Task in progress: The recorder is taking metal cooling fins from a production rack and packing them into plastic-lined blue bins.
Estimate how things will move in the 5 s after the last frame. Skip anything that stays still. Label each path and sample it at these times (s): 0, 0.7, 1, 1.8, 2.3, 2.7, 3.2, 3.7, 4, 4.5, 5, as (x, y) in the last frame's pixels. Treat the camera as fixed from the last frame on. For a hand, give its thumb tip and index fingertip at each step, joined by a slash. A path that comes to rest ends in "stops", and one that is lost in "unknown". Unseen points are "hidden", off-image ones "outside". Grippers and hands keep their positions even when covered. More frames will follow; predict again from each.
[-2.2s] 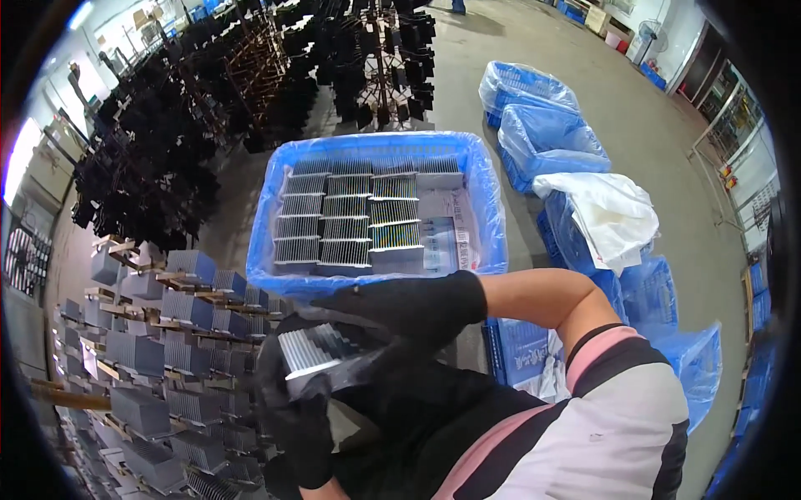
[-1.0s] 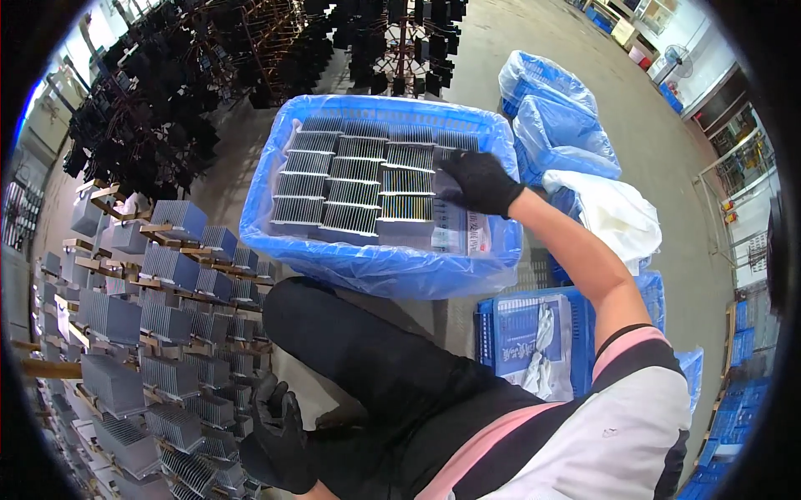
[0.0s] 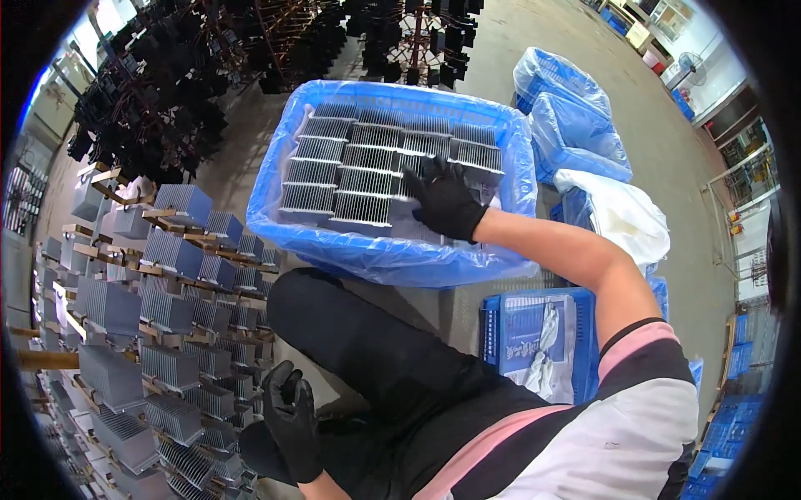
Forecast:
left hand: (301, 383)/(288, 367) (313, 398)/(299, 382) (313, 397)/(298, 381) (316, 407)/(303, 390) (309, 394)/(291, 377) (305, 399)/(287, 382) (293, 412)/(282, 403) outside outside outside outside
right hand: (416, 218)/(401, 171) (441, 232)/(416, 192) (439, 242)/(422, 203) (476, 284)/(461, 239) (487, 211)/(472, 206) (510, 235)/(494, 231) (437, 217)/(419, 210) (277, 438)/(253, 432) outside outside outside

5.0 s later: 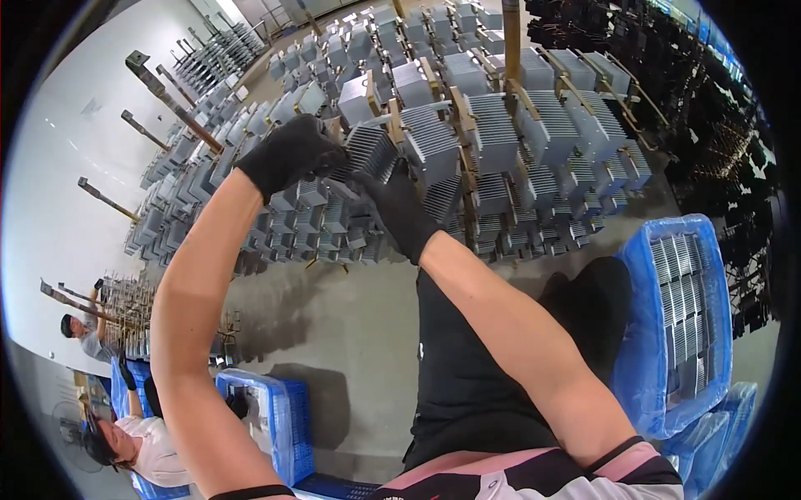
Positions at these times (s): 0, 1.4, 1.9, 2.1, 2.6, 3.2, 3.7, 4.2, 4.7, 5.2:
grey finned metal heat sink: (367, 152) (407, 306) (661, 307) (697, 321) (666, 346) hidden hidden hidden hidden hidden
left hand: (335, 150)/(330, 157) (358, 278)/(374, 238) (626, 297)/(635, 264) (601, 283)/(606, 259) (562, 290)/(563, 274) (519, 292)/(516, 280) (370, 226)/(359, 217) (406, 140)/(389, 112) (418, 139)/(396, 105) (384, 153)/(370, 133)
right hand: (359, 180)/(361, 169) (445, 327)/(422, 261) (648, 351)/(679, 292) (688, 355)/(711, 321) (655, 363)/(671, 336) (677, 346)/(684, 325) (533, 291)/(523, 262) (422, 182)/(425, 148) (440, 154)/(426, 157) (443, 167)/(437, 155)

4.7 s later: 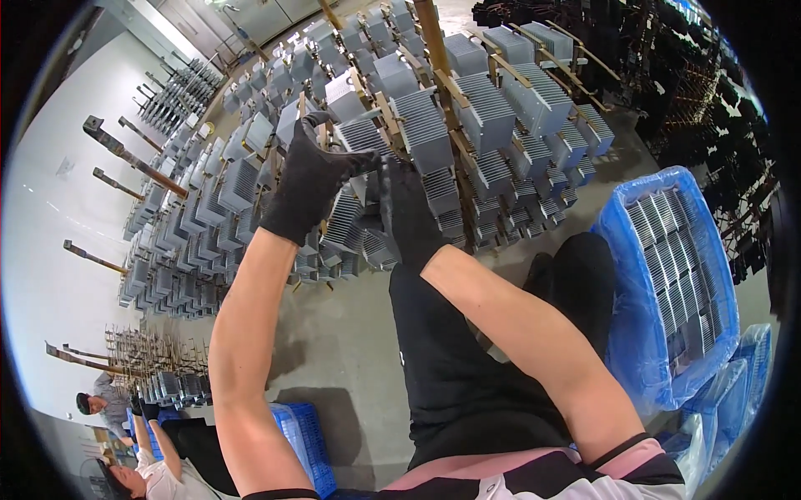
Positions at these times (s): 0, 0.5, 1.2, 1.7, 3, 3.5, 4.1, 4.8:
grey finned metal heat sink: (360, 145) (377, 151) (385, 194) (619, 292) (695, 338) hidden hidden hidden
left hand: (358, 151)/(334, 122) (324, 173)/(311, 155) (340, 247)/(332, 218) (567, 299)/(568, 249) (530, 290)/(520, 270) (416, 261)/(407, 249) (331, 245)/(337, 218) (331, 224)/(331, 221)
right hand: (386, 161)/(374, 167) (385, 176)/(382, 164) (401, 252)/(418, 207) (612, 341)/(651, 268) (689, 357)/(698, 326) (682, 317)/(697, 285) (490, 313)/(478, 287) (330, 248)/(365, 227)

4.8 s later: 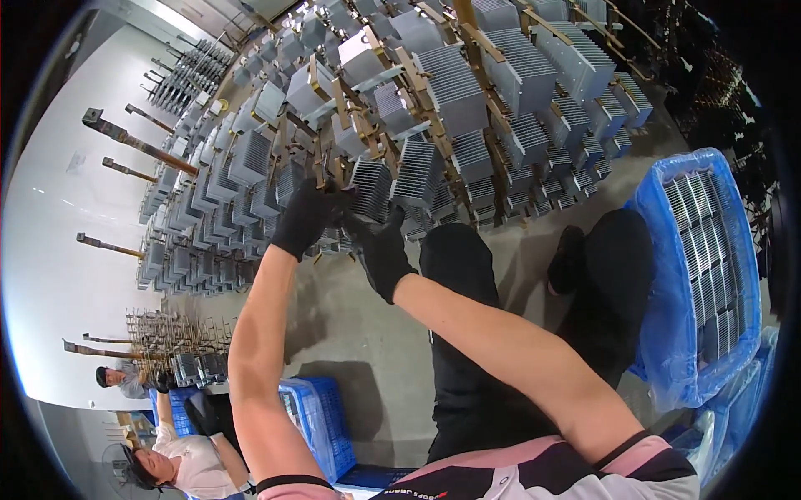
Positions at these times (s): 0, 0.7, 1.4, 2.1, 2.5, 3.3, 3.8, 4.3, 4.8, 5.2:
grey finned metal heat sink: (368, 189) (372, 192) (364, 256) (736, 306) (704, 336) hidden hidden hidden hidden hidden
left hand: (344, 197)/(345, 194) (340, 219)/(348, 197) (359, 265)/(363, 238) (544, 270)/(543, 232) (553, 281)/(555, 250) (494, 255)/(494, 234) (404, 109)/(411, 68) (414, 95)/(437, 76) (395, 178)/(374, 142) (416, 177)/(407, 144)
right hand: (345, 222)/(382, 198) (379, 204)/(370, 202) (396, 266)/(395, 245) (725, 333)/(754, 304) (695, 360)/(714, 329) (705, 329)/(727, 290) (469, 150)/(448, 134) (441, 95)/(435, 111) (463, 98)/(469, 82) (450, 131)/(472, 84)

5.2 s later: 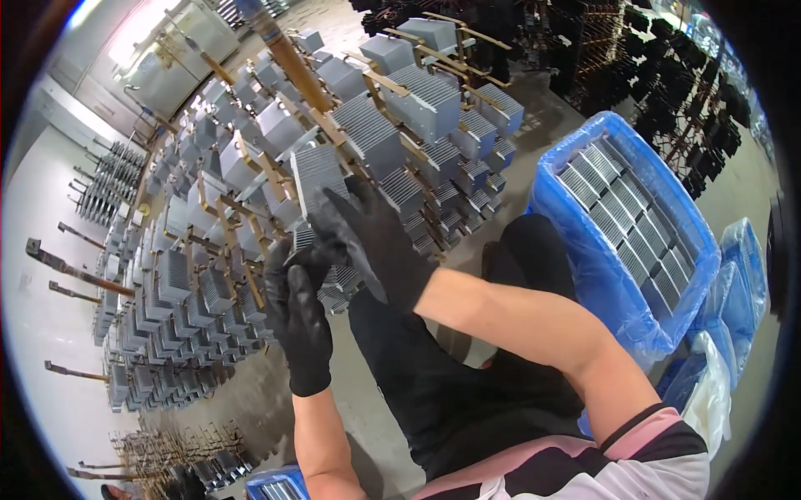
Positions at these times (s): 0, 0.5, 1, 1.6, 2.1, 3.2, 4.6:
grey finned metal heat sink: (320, 182) (389, 297) (661, 248) (650, 299) (652, 301) (652, 301) hidden
clear plastic bin liner: (591, 256) (591, 256) (591, 256) (591, 256) (591, 256) (637, 258) (633, 227)
left hand: (305, 270)/(291, 241) (347, 301)/(340, 266) (519, 281)/(503, 239) (503, 307)/(499, 286) (494, 290)/(491, 267) (625, 266)/(623, 236) (633, 275)/(636, 246)
right hand: (321, 220)/(327, 170) (437, 330)/(419, 260) (657, 281)/(676, 231) (645, 315)/(654, 280) (642, 351)/(651, 322) (708, 239)/(706, 235) (612, 130)/(615, 125)

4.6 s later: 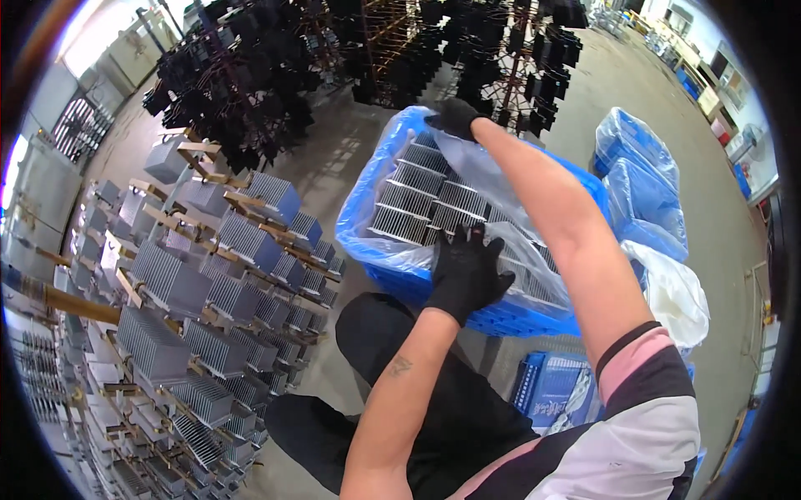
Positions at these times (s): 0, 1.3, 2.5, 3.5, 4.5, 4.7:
clear plastic bin liner: (488, 212) (459, 213) (493, 220) (475, 215) (485, 232) (485, 232)
red plastic stool: (493, 404) (493, 404) (493, 404) (493, 404) (493, 404) (469, 453)
left hand: (508, 275)/(498, 241) (506, 261)/(500, 224) (460, 251)/(463, 220) (467, 264)/(465, 223) (433, 251)/(432, 216) (423, 246)/(424, 212)
right hand: (423, 121)/(425, 112) (459, 195)/(448, 194) (589, 233)/(599, 197) (472, 250)/(473, 215) (473, 415)/(491, 397) (442, 420)/(463, 410)

